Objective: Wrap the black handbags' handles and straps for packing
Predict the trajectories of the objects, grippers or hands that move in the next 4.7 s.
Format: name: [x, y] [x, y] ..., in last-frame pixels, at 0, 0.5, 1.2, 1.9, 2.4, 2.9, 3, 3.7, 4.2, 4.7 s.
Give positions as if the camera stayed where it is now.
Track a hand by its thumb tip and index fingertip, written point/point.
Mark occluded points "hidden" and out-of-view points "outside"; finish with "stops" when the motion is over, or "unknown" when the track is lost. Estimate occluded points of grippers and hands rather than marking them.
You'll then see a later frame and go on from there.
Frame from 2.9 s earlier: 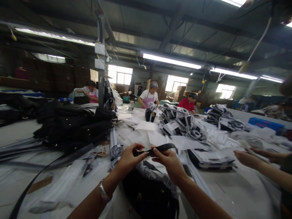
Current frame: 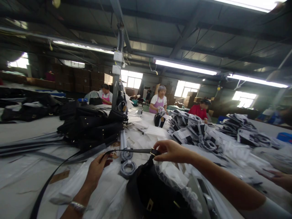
black handbag with plastic-wrapped buckled handle: [159, 192] [156, 194] [156, 193] [150, 201] stops
left hand: [110, 153]/[110, 152] [128, 138]/[134, 134] [126, 154]/[128, 149] [150, 193]/[149, 181] [136, 192]/[138, 185] [129, 198]/[131, 185] [129, 198]/[132, 187] [139, 186]/[142, 183] [140, 188]/[143, 186] [140, 189]/[143, 187]
right hand: [157, 161]/[154, 153] [152, 145]/[145, 135] [153, 161]/[153, 157] [147, 172]/[145, 192] [142, 183]/[141, 199] [143, 181]/[140, 200] [142, 182]/[142, 203] [143, 187]/[148, 212] [144, 183]/[144, 213] [141, 193]/[146, 210]

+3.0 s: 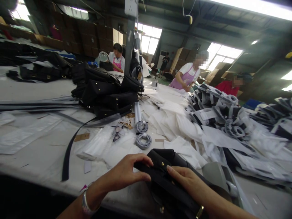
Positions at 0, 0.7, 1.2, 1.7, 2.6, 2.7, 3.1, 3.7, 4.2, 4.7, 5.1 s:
left hand: [151, 179]/[153, 167] [162, 168]/[164, 165] [163, 170]/[166, 168] [164, 172]/[166, 169] [164, 173]/[165, 169] [165, 173]/[165, 169] [164, 175]/[165, 172] [167, 179]/[165, 174] [165, 179]/[166, 174] [164, 180]/[166, 176] [165, 178]/[164, 174]
right hand: [167, 166]/[163, 182] [167, 171]/[170, 192] [168, 167]/[165, 192] [165, 176]/[168, 190] [165, 176]/[171, 190] [165, 176]/[172, 189] [167, 178]/[171, 188] [167, 181]/[172, 189] [167, 180]/[169, 190] [165, 182]/[169, 194] [165, 182]/[171, 193]

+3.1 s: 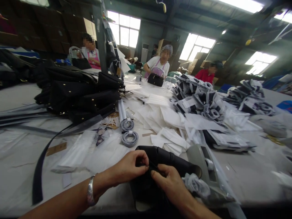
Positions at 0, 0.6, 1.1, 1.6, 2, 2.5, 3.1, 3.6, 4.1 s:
black handbag with plastic-wrapped buckled handle: [160, 174] [160, 176] [158, 177] [158, 174] [156, 172] [156, 173] [160, 175] [183, 193] [188, 199]
left hand: [147, 169]/[148, 166] [150, 172]/[148, 167] [148, 172]/[149, 167] [147, 174]/[149, 169] [147, 172]/[148, 167] [147, 171]/[149, 168] [145, 150]/[150, 148] outside/[174, 196] [163, 200]/[166, 177]
right hand: [150, 170]/[155, 179] [151, 174]/[156, 180] [150, 173]/[153, 181] [149, 174]/[153, 185] [149, 175]/[155, 184] [151, 173]/[152, 181] [171, 146]/[156, 155] [186, 205]/[177, 180] [230, 158]/[215, 146]

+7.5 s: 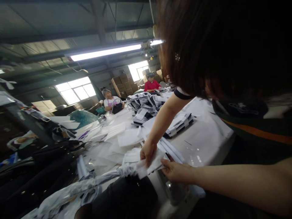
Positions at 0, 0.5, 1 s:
right hand: [164, 158]/[162, 162] [139, 196]/[142, 175] [167, 163]/[156, 167]

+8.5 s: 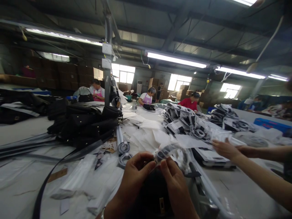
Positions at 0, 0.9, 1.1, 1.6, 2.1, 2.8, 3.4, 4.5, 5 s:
black handbag with plastic-wrapped buckled handle: [156, 193] [170, 186] [172, 187] [175, 189] [178, 191] [179, 188] [178, 186] [172, 191] [169, 195]
left hand: [155, 162]/[153, 156] [167, 146]/[166, 152] [166, 142]/[167, 148] [165, 148]/[165, 158] [163, 145]/[159, 152] [158, 153]/[160, 150] [154, 163]/[159, 161] [159, 163]/[160, 166] [156, 166]/[152, 164]
right hand: [161, 162]/[157, 152] [151, 166]/[145, 166] [155, 165]/[146, 171] [155, 165]/[148, 172] [154, 166]/[149, 174] [157, 166]/[152, 177] [158, 166]/[152, 175] [151, 175]/[145, 174] [162, 158]/[157, 156]

